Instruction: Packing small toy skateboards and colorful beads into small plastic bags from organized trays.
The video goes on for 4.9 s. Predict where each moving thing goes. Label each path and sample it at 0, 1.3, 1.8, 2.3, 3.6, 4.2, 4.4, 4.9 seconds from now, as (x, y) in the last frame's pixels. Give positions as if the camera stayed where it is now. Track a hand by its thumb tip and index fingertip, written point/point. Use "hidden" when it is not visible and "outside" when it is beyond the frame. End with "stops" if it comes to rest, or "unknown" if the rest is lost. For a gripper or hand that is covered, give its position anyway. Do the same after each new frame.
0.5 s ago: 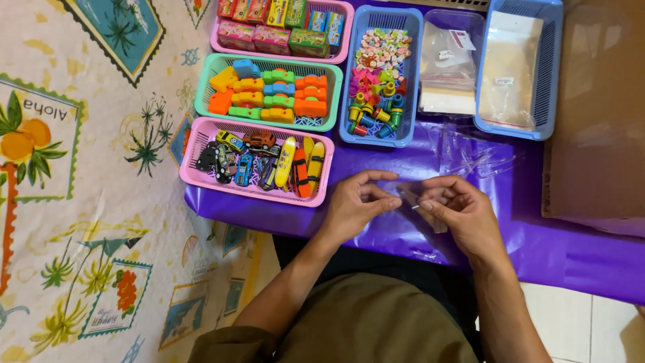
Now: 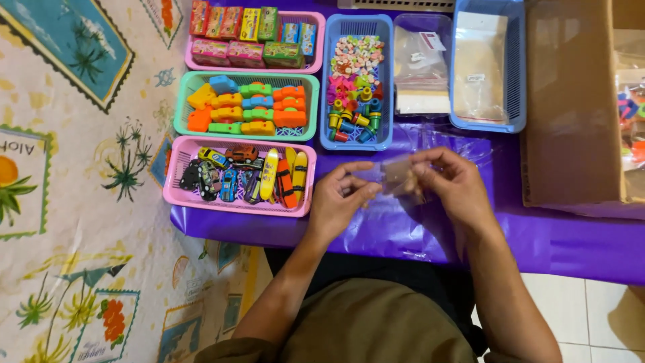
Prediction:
small clear plastic bag: (400, 177) (419, 159) stops
clear plastic bag with white header: hidden hidden hidden hidden hidden (429, 101) (430, 105) (481, 134)
left hand: (379, 187)/(371, 165) (402, 198)/(410, 174) (404, 192)/(413, 159) (391, 198)/(401, 169) (417, 99)/(415, 97) (409, 106)/(415, 96) (404, 112)/(413, 103) (437, 141)/(459, 109)
right hand: (416, 170)/(414, 158) (511, 127)/(489, 118) (496, 133)/(475, 113) (434, 123)/(429, 117) (438, 94)/(438, 97) (438, 118)/(431, 116) (437, 123)/(431, 121) (507, 129)/(517, 122)

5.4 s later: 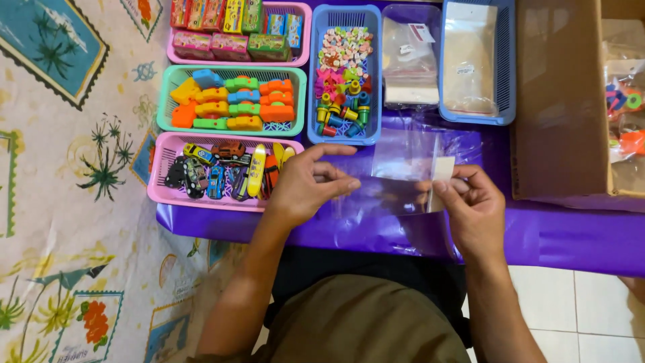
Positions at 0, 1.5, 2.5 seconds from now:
clear plastic bag with white header: (398, 185) (410, 183) (379, 210)
left hand: (355, 186)/(352, 149) (371, 220)/(361, 173) (358, 216)/(364, 200)
right hand: (436, 183)/(444, 172) (398, 193)/(395, 190) (391, 206)/(398, 182)

